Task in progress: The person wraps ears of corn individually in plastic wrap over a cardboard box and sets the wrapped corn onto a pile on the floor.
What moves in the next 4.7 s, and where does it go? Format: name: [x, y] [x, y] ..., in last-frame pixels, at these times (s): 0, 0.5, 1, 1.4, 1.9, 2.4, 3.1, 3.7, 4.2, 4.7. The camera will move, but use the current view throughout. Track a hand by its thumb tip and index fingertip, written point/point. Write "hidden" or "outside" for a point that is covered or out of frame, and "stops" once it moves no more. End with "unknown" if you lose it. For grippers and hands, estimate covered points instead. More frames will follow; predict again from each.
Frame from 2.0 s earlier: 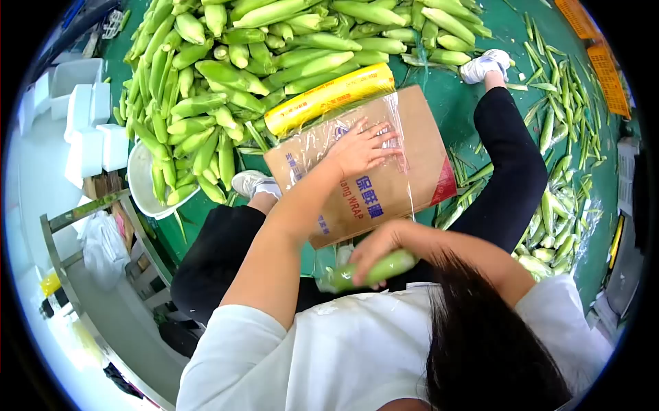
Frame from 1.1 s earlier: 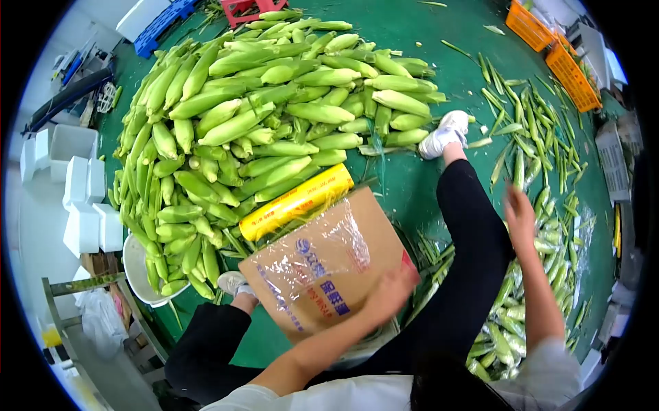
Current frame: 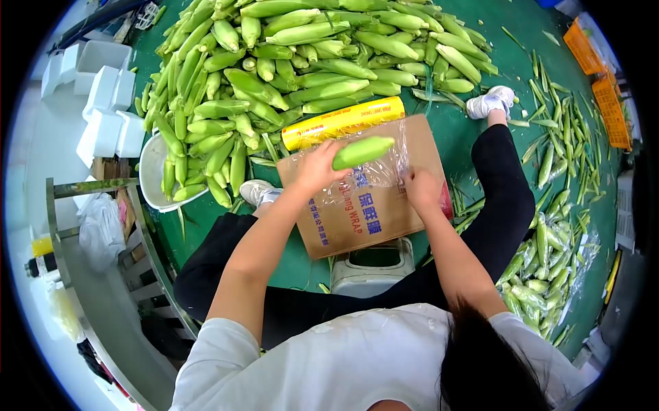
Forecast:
green ear of corn: [360, 153] [356, 163] [365, 168] [364, 169] [364, 169] [359, 167] [352, 196] [352, 157] [362, 288] [401, 224]
left hand: [350, 170]/[345, 141] [344, 178]/[338, 150] [349, 185]/[345, 159] [348, 186]/[344, 162] [347, 186]/[344, 162] [347, 182]/[343, 158] [318, 203]/[317, 202] [377, 121]/[385, 110] [387, 172]/[399, 152] [407, 272]/[385, 237]
right hand: [405, 175]/[413, 178] [404, 175]/[407, 175] [402, 185]/[411, 182] [433, 179]/[438, 174] [414, 180]/[416, 180] [372, 162]/[376, 151] [370, 194]/[368, 179] [342, 170]/[333, 148] [368, 306]/[361, 292] [399, 212]/[398, 193]

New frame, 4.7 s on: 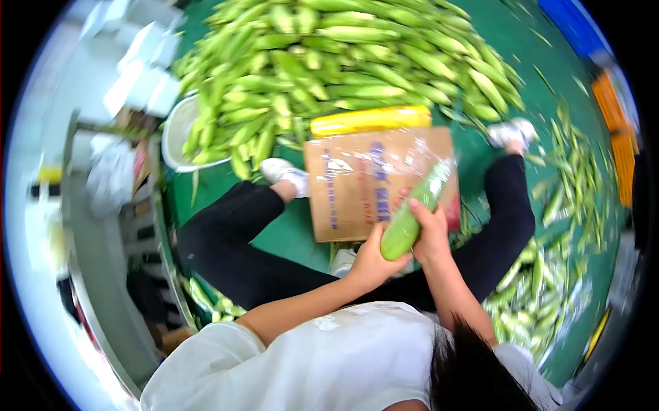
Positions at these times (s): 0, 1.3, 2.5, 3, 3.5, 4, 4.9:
green ear of corn: hidden [349, 138] [367, 181] [374, 144] [371, 215] [491, 306] [562, 272]
left hand: [412, 258]/[397, 224] [358, 165]/[341, 143] [340, 177]/[341, 173] [366, 96]/[370, 82] [402, 183]/[418, 171] [419, 217]/[433, 195] [414, 192]/[412, 165]
right hand: [415, 197]/[417, 183] [433, 175]/[439, 175] [381, 192]/[366, 171] [362, 148]/[363, 133] [374, 229]/[366, 219] [499, 310]/[480, 276] [554, 269]/[560, 267]

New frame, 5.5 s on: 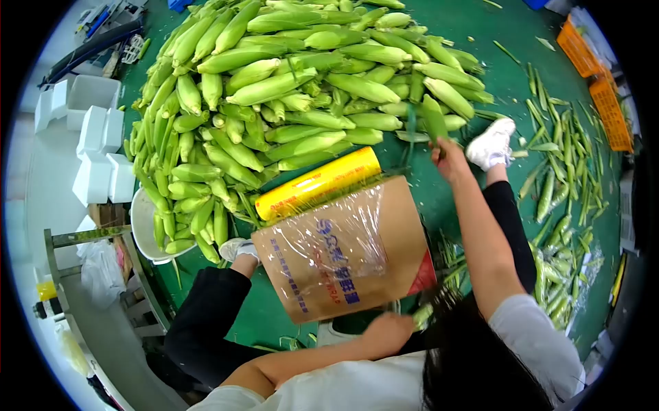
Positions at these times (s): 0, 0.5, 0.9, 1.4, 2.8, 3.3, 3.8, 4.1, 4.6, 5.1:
green ear of corn: [435, 122] [253, 277] [326, 262] [319, 262] [319, 261] [326, 263] [325, 260] [324, 259] [324, 256] [320, 264]
left hand: [403, 325]/[404, 321] [286, 253]/[280, 230] [324, 258]/[319, 232] [322, 260]/[317, 237] [332, 255]/[343, 249] [344, 269]/[345, 261] [341, 266]/[343, 262] [341, 267]/[344, 262] [339, 265]/[344, 261] [339, 280]/[344, 265]
right hand: [435, 140]/[435, 136] [523, 211]/[529, 199] [378, 255]/[386, 248] [392, 262]/[387, 258] [349, 247]/[338, 251] [354, 264]/[357, 258] [353, 265]/[353, 258] [348, 266]/[348, 260] [411, 245]/[410, 243] [348, 249]/[350, 245]

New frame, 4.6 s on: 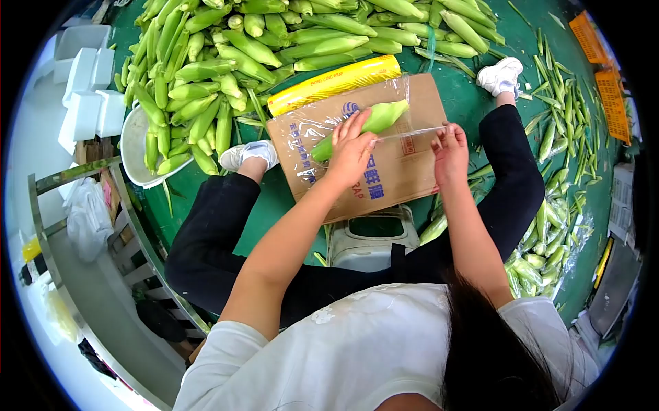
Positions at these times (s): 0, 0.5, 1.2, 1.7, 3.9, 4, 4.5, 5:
green ear of corn: hidden hidden hidden hidden [201, 71] [201, 71] [282, 79] [367, 129]
left hand: [373, 143]/[377, 141] [370, 162]/[377, 143] [302, 182]/[304, 175] [327, 96]/[330, 78] [221, 85]/[219, 86] [204, 72]/[201, 78] [286, 88]/[288, 83] [345, 152]/[346, 121]
right hand: [446, 127]/[443, 126] [392, 111]/[395, 107] [348, 159]/[336, 138] [342, 95]/[344, 89] [522, 294]/[533, 287] [526, 292]/[541, 281] [434, 137]/[450, 133] [440, 149]/[437, 152]

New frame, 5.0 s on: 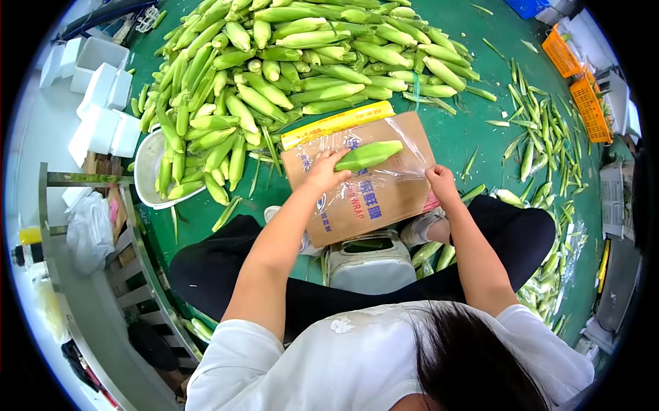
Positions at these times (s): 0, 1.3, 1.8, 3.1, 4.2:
green ear of corn: [366, 157] [351, 160] [363, 173] [538, 267] hidden
left hand: [348, 176]/[348, 151] [338, 147]/[346, 136] [378, 142]/[390, 135] [378, 155]/[374, 159] [341, 175]/[342, 148]
right hand: [426, 170]/[424, 173] [364, 130]/[371, 122] [357, 186]/[343, 166] [532, 232]/[527, 235] [378, 155]/[380, 147]

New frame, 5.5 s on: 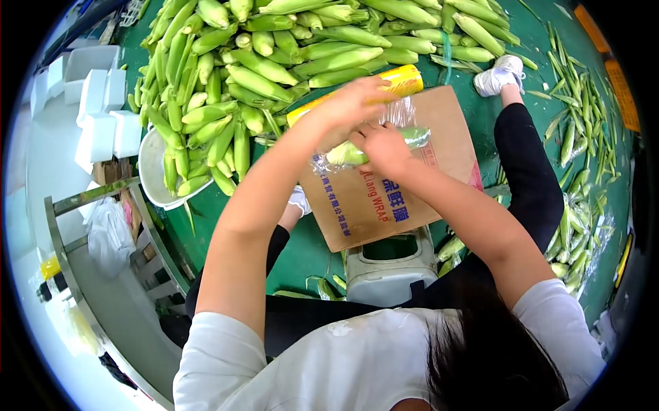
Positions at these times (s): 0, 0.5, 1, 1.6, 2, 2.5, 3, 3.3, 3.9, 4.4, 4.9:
green ear of corn: [377, 146] [437, 295] hidden hidden hidden hidden hidden hidden hidden hidden hidden
green ear of corn: hidden hidden hidden [244, 96] [369, 149] [364, 149] [368, 171] [380, 190] [378, 176] [499, 301] hidden
left hand: [381, 109]/[391, 98] [403, 161]/[419, 148] [302, 131]/[285, 119] [239, 103]/[261, 105] [341, 169]/[326, 149] [334, 177]/[317, 155] [312, 200]/[316, 197] [365, 174]/[375, 163] [396, 144]/[405, 132] [409, 220]/[430, 212] [264, 85]/[271, 95]
right hand: [357, 168]/[354, 138] [402, 313]/[383, 296] [472, 338]/[466, 326] [550, 240]/[552, 231] [434, 156]/[436, 165] [376, 166]/[363, 137] [385, 188]/[373, 162] [381, 184]/[380, 162] [362, 202]/[350, 174] [492, 317]/[484, 285] [538, 276]/[544, 269]

